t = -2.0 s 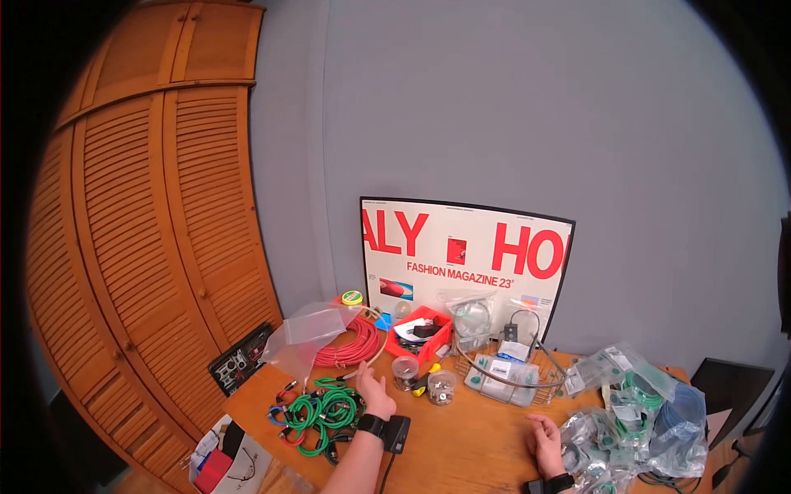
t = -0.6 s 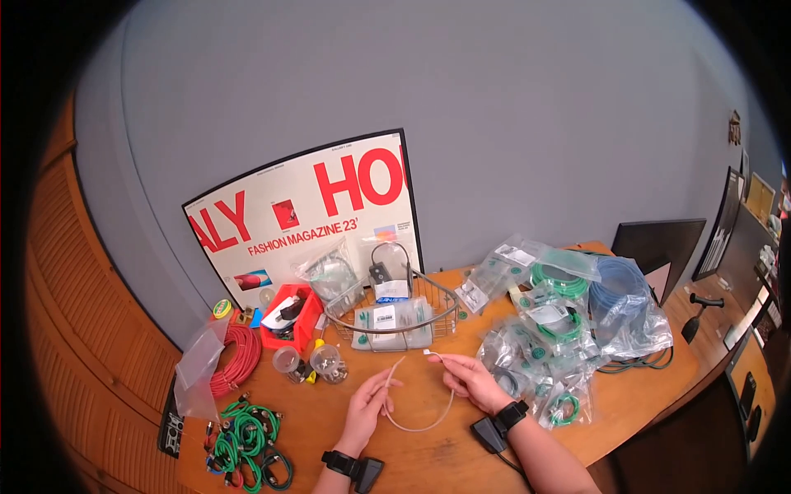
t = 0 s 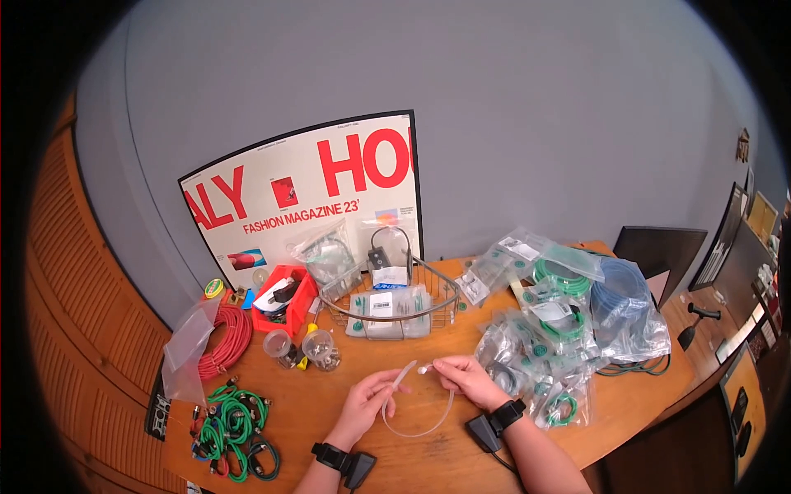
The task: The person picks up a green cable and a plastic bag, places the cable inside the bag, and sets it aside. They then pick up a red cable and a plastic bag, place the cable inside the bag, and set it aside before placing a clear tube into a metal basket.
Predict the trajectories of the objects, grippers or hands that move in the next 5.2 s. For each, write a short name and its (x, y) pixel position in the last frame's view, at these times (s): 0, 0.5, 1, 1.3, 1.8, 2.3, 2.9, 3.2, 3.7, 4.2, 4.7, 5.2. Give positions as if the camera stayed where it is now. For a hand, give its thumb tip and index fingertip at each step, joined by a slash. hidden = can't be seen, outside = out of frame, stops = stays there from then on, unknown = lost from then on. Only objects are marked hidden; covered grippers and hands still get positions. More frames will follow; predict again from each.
translucent white plastic strip: (417, 436) (415, 443) (413, 446) (417, 446) (419, 444) (423, 444) (430, 438) (419, 426) (376, 393) (350, 365) (364, 382) (391, 374)
left hand: (391, 388)/(401, 371) (400, 393)/(409, 386) (407, 394)/(411, 391) (408, 394)/(411, 393) (409, 396)/(411, 398) (398, 389)/(410, 390) (399, 389)/(411, 390) (356, 369)/(369, 363) (292, 360)/(294, 353) (272, 360)/(256, 347) (278, 359)/(289, 356) (360, 374)/(370, 376)
right hand: (437, 363)/(422, 371) (424, 381)/(414, 383) (421, 394)/(412, 387) (420, 391)/(421, 392) (419, 394)/(420, 395) (419, 393)/(415, 389) (436, 364)/(429, 363) (454, 350)/(435, 346) (458, 356)/(443, 334) (439, 363)/(436, 364) (455, 344)/(444, 364) (454, 344)/(436, 342)

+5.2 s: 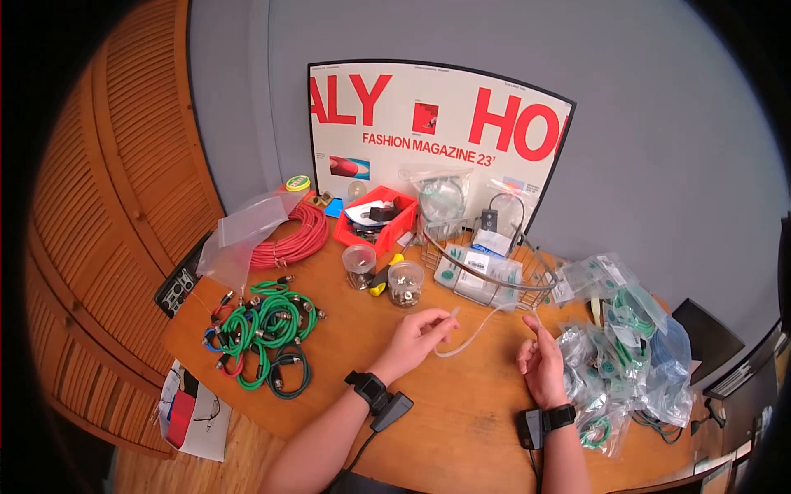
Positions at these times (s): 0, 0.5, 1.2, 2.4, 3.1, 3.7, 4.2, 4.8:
translucent white plastic strip: (476, 333) (503, 325) (510, 279) (512, 270) (526, 283) (522, 285) (518, 284) (526, 344)
left hand: (450, 321)/(456, 327) (461, 340)/(466, 338) (460, 340)/(465, 320) (433, 305)/(440, 300) (475, 322)/(482, 302) (475, 323)/(486, 302) (471, 312)/(481, 299) (476, 339)/(492, 331)
right hand: (545, 329)/(526, 320) (533, 333)/(515, 335) (518, 352)/(506, 350) (521, 339)/(511, 331) (533, 335)/(520, 324) (531, 336)/(517, 325) (530, 336)/(516, 326) (491, 356)/(478, 365)

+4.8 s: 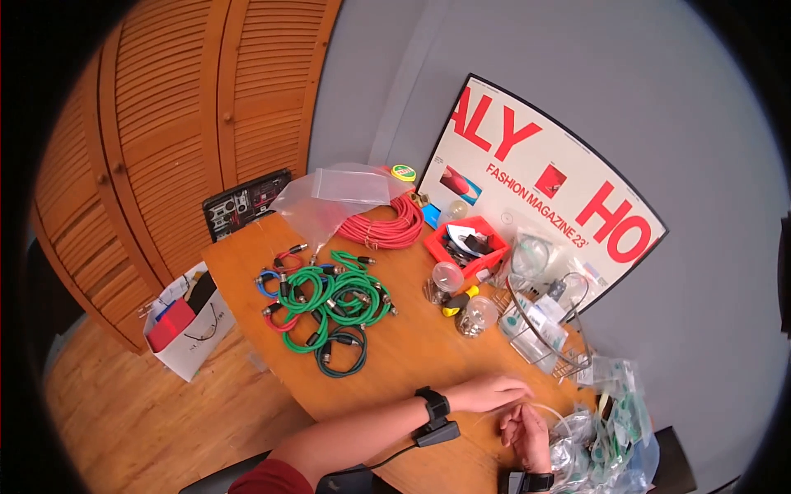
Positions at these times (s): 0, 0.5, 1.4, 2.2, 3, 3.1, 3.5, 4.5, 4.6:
translucent white plastic strip: (548, 409) (515, 414) (374, 235) stops
clear plastic bag with white label: (534, 331) (534, 331) (534, 331) (538, 326) (510, 370) (509, 375) (532, 387) (540, 368) (546, 358)
left hand: (520, 390)/(533, 389) (513, 377)/(520, 380) (510, 379)/(509, 385) (511, 369)/(518, 377) (508, 364)/(513, 352) (510, 368)/(515, 358) (519, 370)/(528, 362) (521, 397)/(530, 374) (528, 392)/(536, 358)
right hand: (523, 409)/(509, 411) (545, 413)/(541, 392) (465, 294)/(454, 262) (561, 325)/(565, 329) (532, 388)/(520, 385) (524, 390)/(513, 386) (544, 387)/(522, 385) (550, 389)/(539, 389) (557, 386)/(545, 383)

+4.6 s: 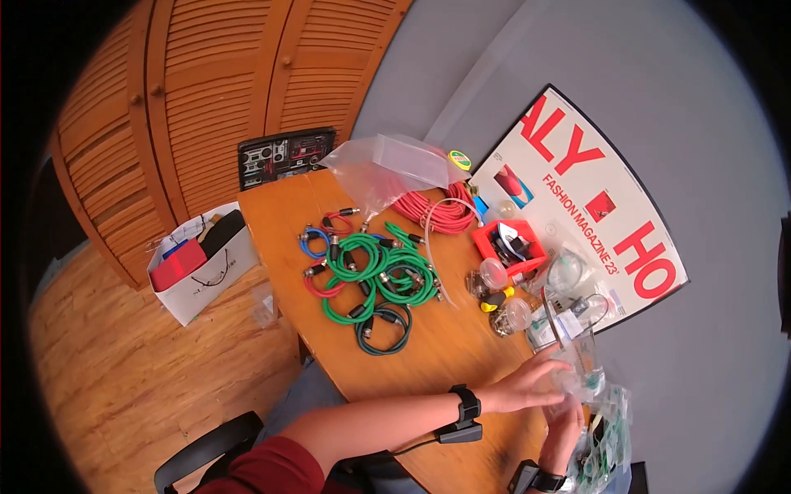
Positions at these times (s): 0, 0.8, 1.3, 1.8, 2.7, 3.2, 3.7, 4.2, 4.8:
clear plastic bag with white label: (575, 370) (545, 384) (533, 388) (518, 391) (539, 384) (535, 396) (532, 392) (531, 394) (538, 402)
coiled green cable: (403, 275) (403, 275) (397, 269) (491, 275) (554, 414) (545, 416) (538, 418) (546, 419) (533, 415)
left hand: (552, 398)/(564, 368) (542, 392)/(542, 381) (545, 400)/(551, 383) (554, 369)/(552, 361) (541, 394)/(546, 381) (537, 404)/(547, 388) (541, 390)/(543, 383) (537, 399)/(540, 390) (547, 382)/(549, 389)
right hand: (573, 398)/(563, 393) (560, 365)/(565, 340) (365, 281)/(355, 260) (498, 268)/(501, 258) (581, 423)/(574, 414) (575, 425)/(565, 418) (566, 424)/(557, 417) (575, 425)/(566, 420) (562, 424)/(552, 419)

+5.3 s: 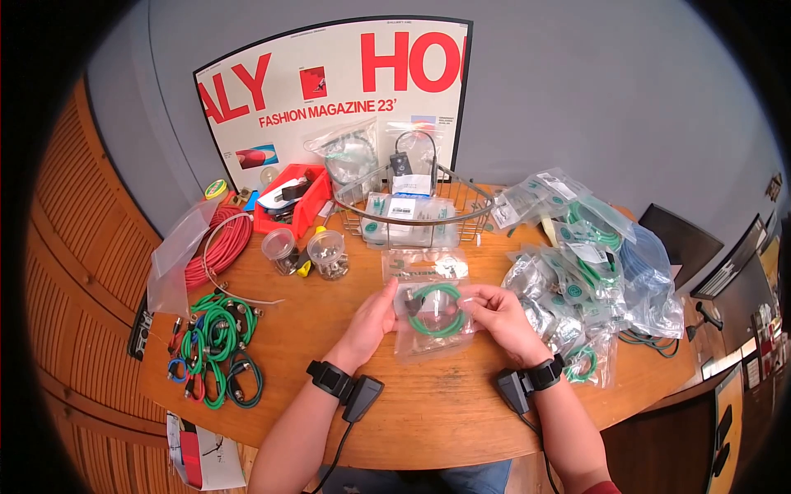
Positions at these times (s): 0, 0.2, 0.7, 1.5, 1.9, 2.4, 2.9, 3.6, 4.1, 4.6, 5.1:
clear plastic bag with white label: (428, 301) (426, 303) (415, 297) (511, 285) (561, 301) (554, 302) (546, 303) stops
coiled green cable: (435, 310) (425, 303) (417, 302) (503, 287) (558, 305) stops
coiled green cable: (194, 346) (194, 346) (194, 346) (194, 346) (194, 346) (194, 346) (198, 351) (392, 268) (409, 278) (396, 279) (398, 283)
clear plastic bag with white label: (408, 217) (408, 217) (408, 217) (408, 217) (408, 217) (408, 217) (408, 217) (408, 217) (408, 217) (400, 220) (430, 185)
left hand: (391, 281)/(417, 284) (390, 276)/(420, 277) (395, 283)/(417, 271) (405, 298)/(427, 276) (422, 301)/(441, 300) (428, 307)/(442, 301) (428, 300)/(448, 297) (384, 278)/(406, 266) (399, 286)/(417, 290) (404, 289)/(427, 282) (368, 269)/(415, 296)
right hand: (464, 302)/(452, 295) (469, 296)/(455, 287) (453, 325)/(445, 293) (549, 273)/(544, 264) (599, 297)/(600, 282) (308, 315)/(291, 295) (198, 365)/(184, 360) (397, 261)/(397, 266) (425, 209)/(424, 201) (414, 204)/(423, 201) (465, 180)/(456, 187)

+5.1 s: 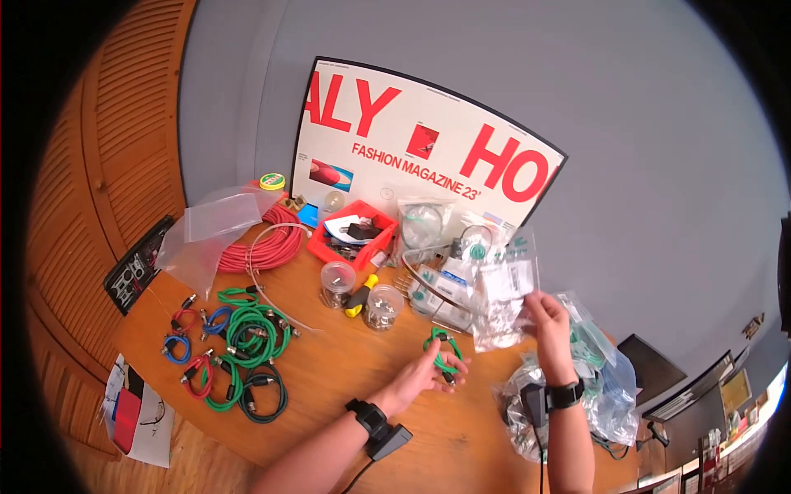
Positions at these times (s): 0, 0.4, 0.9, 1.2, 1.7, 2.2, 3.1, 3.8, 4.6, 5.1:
coiled green cable: (444, 354) (439, 351) (432, 347) (440, 370) (428, 354) (450, 371) (487, 355) (508, 353) (472, 362) (457, 373)
clear plastic bag with white label: (504, 290) (477, 351) (480, 357) (470, 364) (475, 357) (465, 360) (474, 373) (471, 383) (453, 393) (440, 402)
left hand: (433, 338)/(461, 371) (426, 336)/(444, 376) (427, 332)/(439, 339) (447, 353)/(452, 361) (439, 341)/(442, 343) (458, 361)/(458, 343) (457, 370)/(459, 358) (447, 361)/(442, 360) (445, 352)/(446, 349) (445, 351)/(447, 347)
right hand: (532, 297)/(521, 298) (491, 363)/(481, 359) (493, 368)/(500, 349) (487, 373)/(473, 363) (491, 371)/(483, 353) (474, 377)/(461, 368) (510, 362)/(498, 346) (528, 361)/(514, 345) (496, 368)/(482, 361) (482, 375)/(467, 376)

